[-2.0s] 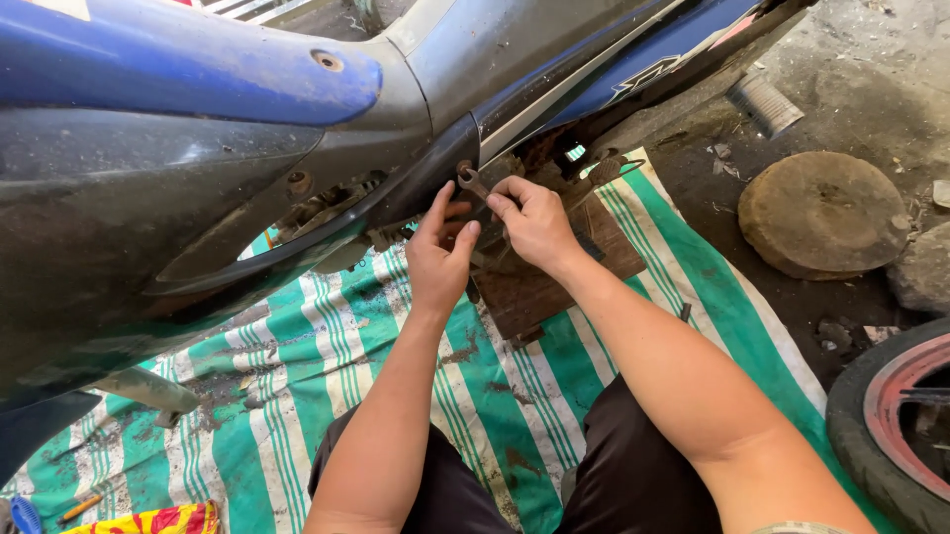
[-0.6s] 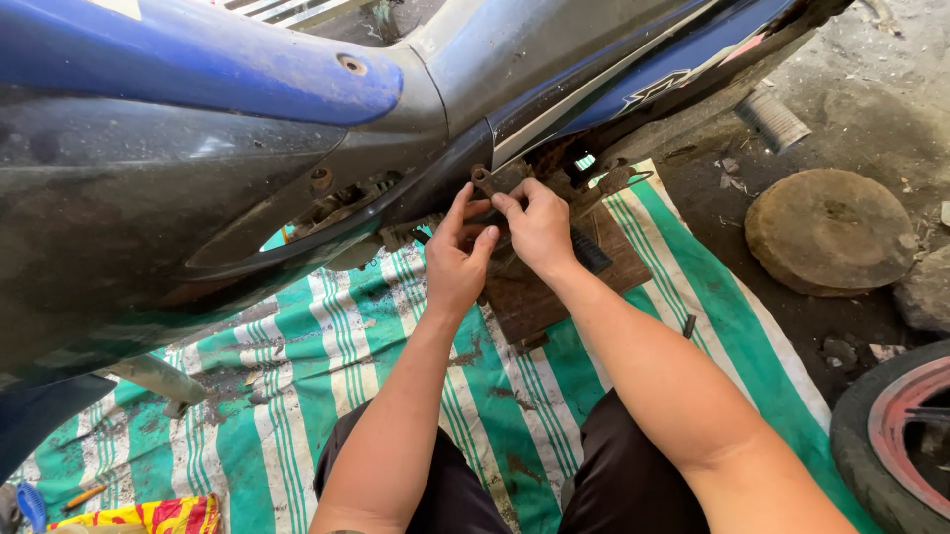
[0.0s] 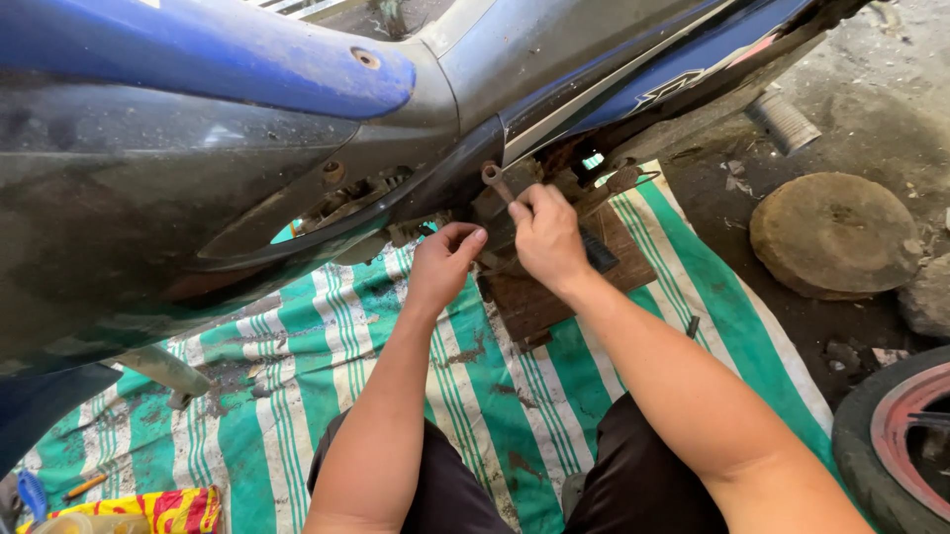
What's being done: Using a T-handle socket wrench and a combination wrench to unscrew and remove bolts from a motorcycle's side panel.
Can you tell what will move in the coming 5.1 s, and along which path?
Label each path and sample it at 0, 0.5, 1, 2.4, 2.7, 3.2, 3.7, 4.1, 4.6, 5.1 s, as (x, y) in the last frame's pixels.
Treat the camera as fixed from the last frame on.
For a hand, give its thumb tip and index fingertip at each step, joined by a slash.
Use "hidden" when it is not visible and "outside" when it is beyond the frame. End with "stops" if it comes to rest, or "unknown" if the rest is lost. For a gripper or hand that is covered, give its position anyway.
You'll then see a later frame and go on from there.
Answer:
metal combination wrench: (505, 193) (506, 194) (508, 192) (509, 190) (510, 192) (507, 191) (519, 182) (519, 189) (499, 229) (484, 249)
left hand: (481, 237)/(482, 234) (459, 252)/(465, 239) (471, 251)/(468, 241) (451, 206)/(463, 203) (449, 206)/(463, 212) (448, 204)/(464, 215) (447, 204)/(465, 213) (445, 205)/(464, 218) (450, 210)/(459, 218) (466, 251)/(471, 248)
right hand: (513, 203)/(518, 210) (513, 208)/(509, 217) (516, 205)/(509, 208) (519, 211)/(521, 217) (517, 212)/(518, 221) (518, 213)/(519, 227) (537, 194)/(527, 199) (543, 206)/(541, 218) (520, 250)/(514, 264) (489, 286)/(502, 291)

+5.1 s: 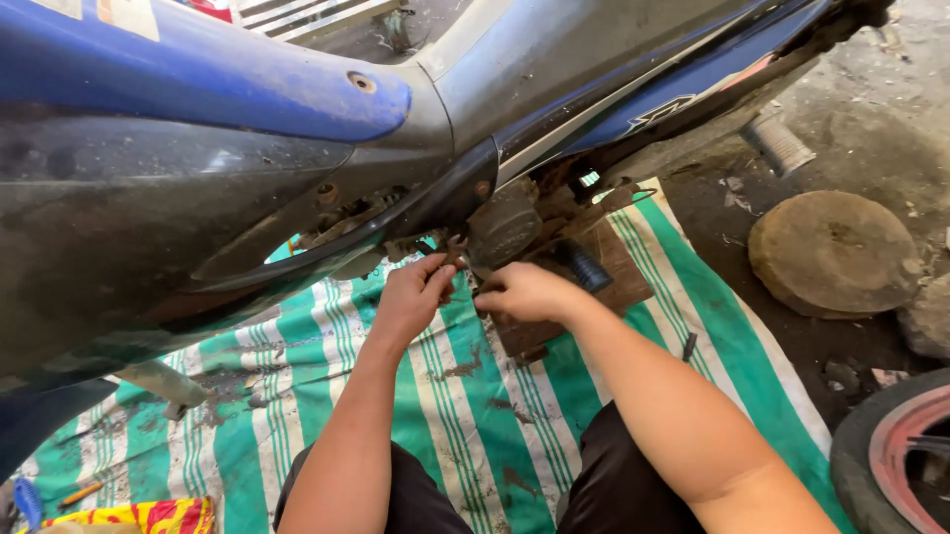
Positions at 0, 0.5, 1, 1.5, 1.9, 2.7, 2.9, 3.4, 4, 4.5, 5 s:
metal combination wrench: (468, 267) (407, 261) (439, 259) hidden hidden hidden hidden hidden hidden hidden hidden
left hand: (450, 270)/(456, 266) (414, 260)/(414, 241) (439, 251)/(447, 241) (464, 241)/(459, 248) (475, 238)/(465, 249) (464, 237)/(458, 246) (474, 239)/(467, 245) (455, 249)/(454, 236) (455, 234)/(455, 249) (460, 233)/(462, 251) (470, 245)/(461, 257)
right hand: (473, 304)/(487, 308) (508, 232)/(505, 221) (502, 224)/(500, 195) (500, 225)/(501, 190) (500, 227)/(501, 190) (490, 218)/(493, 197) (493, 212)/(499, 198) (496, 213)/(504, 194) (497, 205)/(508, 199) (484, 195)/(500, 194) (501, 189)/(511, 187)

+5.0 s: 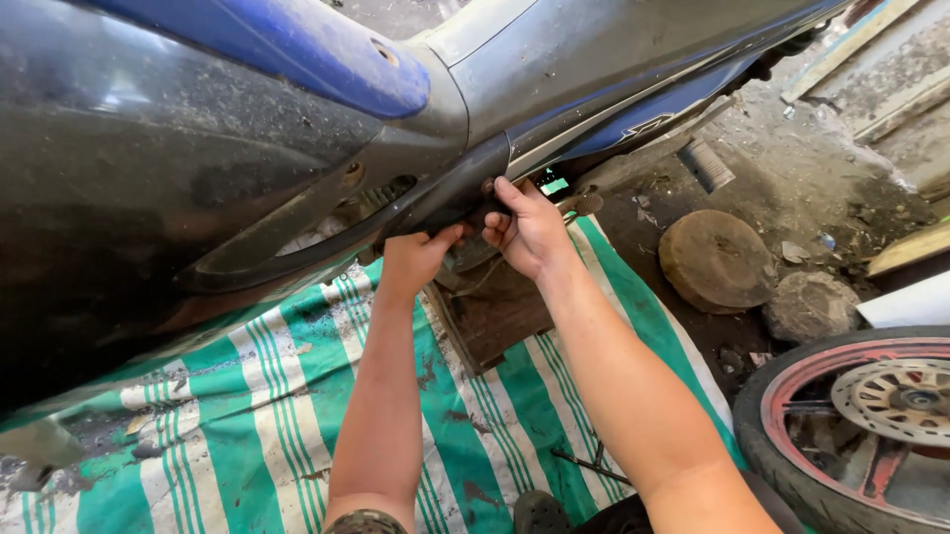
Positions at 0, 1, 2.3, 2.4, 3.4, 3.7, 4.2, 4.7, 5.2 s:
left hand: (460, 237)/(447, 251) (440, 230)/(440, 253) (441, 231)/(440, 224) (442, 222)/(447, 221) (421, 248)/(425, 241) (409, 230)/(396, 214) (414, 219)/(416, 209) (412, 204)/(410, 203) (426, 235)/(425, 231)

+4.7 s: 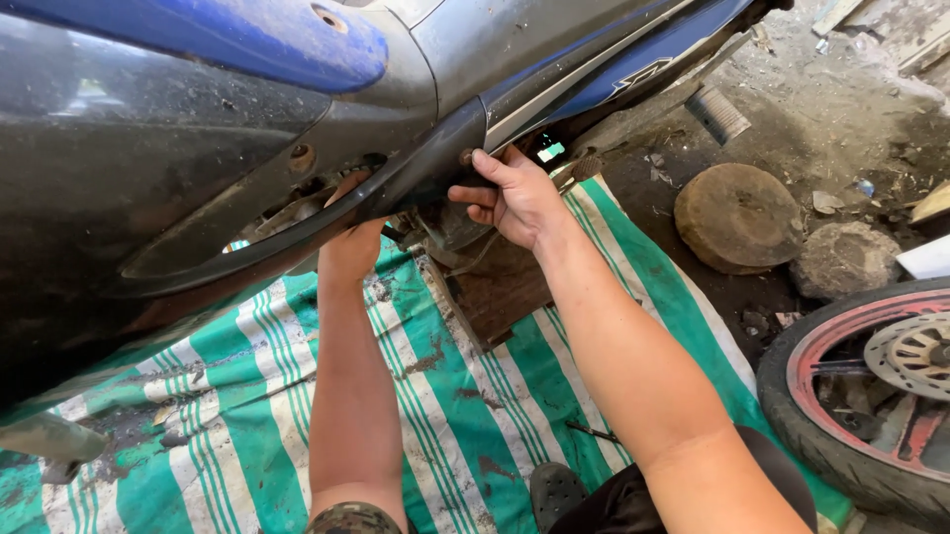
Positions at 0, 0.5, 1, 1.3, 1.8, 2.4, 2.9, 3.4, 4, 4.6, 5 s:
left hand: (390, 185)/(389, 184) (412, 218)/(411, 213) (422, 204)/(423, 193) (412, 218)/(408, 206) (423, 202)/(417, 194) (408, 213)/(411, 207) (418, 207)/(416, 198) (414, 201)/(413, 189) (402, 214)/(388, 195) (409, 211)/(409, 194) (413, 211)/(422, 207)

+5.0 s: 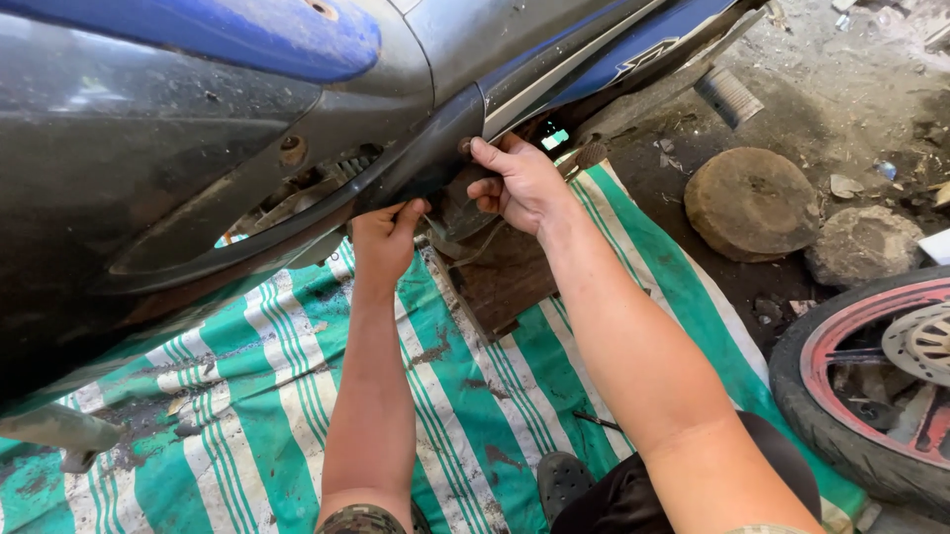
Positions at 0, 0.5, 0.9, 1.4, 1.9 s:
left hand: (416, 203)/(425, 199) (417, 200)/(431, 209) (422, 195)/(436, 213) (424, 212)/(403, 233) (442, 196)/(431, 182)

